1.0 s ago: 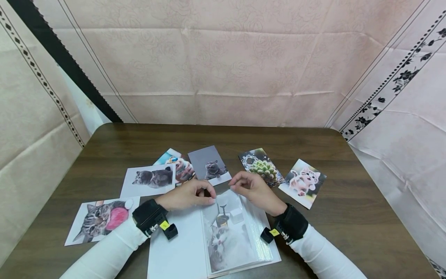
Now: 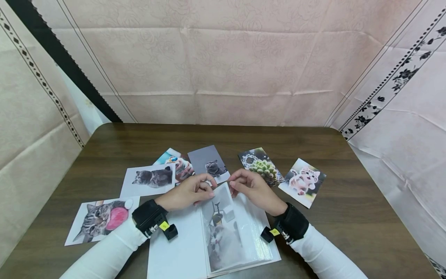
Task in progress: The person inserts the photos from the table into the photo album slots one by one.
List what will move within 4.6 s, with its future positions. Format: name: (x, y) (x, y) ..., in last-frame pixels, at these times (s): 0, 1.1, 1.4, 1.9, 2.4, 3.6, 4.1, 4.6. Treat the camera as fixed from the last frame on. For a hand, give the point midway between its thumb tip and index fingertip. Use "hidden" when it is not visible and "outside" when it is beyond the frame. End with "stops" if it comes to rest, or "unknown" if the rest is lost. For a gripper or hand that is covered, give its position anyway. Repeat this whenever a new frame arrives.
left hand: (214, 192) (196, 204) (192, 203) (185, 204) (190, 195) (195, 196) stops
right hand: (229, 183) (229, 195) (229, 195) (228, 195) (244, 181) (291, 165) (298, 169) (299, 171)

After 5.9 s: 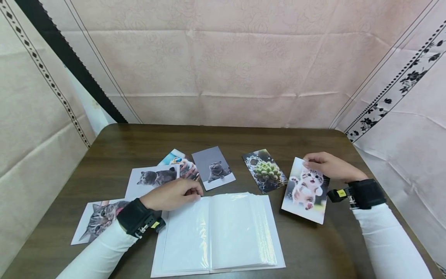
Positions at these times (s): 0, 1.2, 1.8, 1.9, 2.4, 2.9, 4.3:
white kitten photo: (307, 190) (246, 194) (224, 190) (219, 190) (209, 187) (210, 177) (206, 161)
left hand: (199, 197) (197, 197) (201, 188) (201, 188) (195, 187) (192, 181) (193, 195)
right hand: (302, 166) (243, 169) (225, 165) (222, 165) (214, 166) (222, 179) (218, 159)

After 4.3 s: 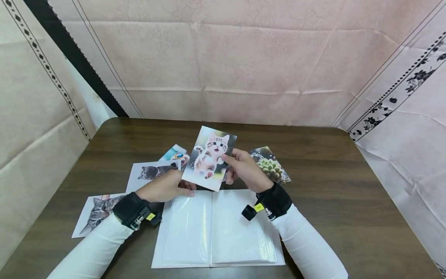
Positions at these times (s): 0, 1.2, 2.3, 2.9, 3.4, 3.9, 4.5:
white kitten photo: (209, 158) (217, 156) (220, 153) (220, 154) (220, 154) (221, 154) (218, 157)
right hand: (220, 156) (227, 154) (231, 151) (231, 151) (230, 151) (231, 150) (229, 154)

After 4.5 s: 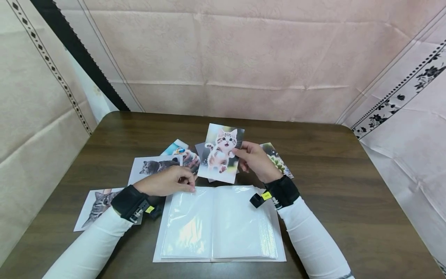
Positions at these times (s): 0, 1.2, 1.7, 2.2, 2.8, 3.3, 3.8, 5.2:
white kitten photo: (221, 153) (202, 153) (198, 155) (200, 159) (203, 160) (203, 161) (203, 161) (200, 166)
left hand: (193, 190) (182, 184) stops
right hand: (232, 150) (214, 151) (210, 153) (210, 159) (212, 161) stops

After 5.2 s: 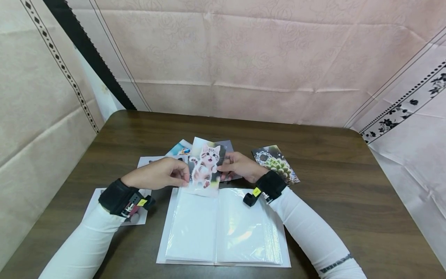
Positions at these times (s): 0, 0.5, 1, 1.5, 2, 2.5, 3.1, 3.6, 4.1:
white kitten photo: (206, 167) (206, 168) (204, 175) (201, 182) (201, 184) (201, 186) (199, 191) (198, 198) (197, 205)
left hand: (185, 185) (187, 184) (191, 176) (190, 166) (191, 167) (191, 169) (191, 172) (189, 177) (189, 181)
right hand: (217, 165) (217, 151) (218, 154) (215, 159) (215, 162) (214, 164) (215, 169) (215, 170) (215, 173)

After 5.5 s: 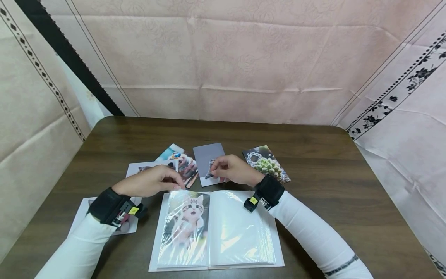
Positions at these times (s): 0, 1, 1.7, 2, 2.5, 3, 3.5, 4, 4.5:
right hand: (211, 173) (230, 164) (257, 158) (264, 156) (266, 159) (266, 160) (267, 165) stops

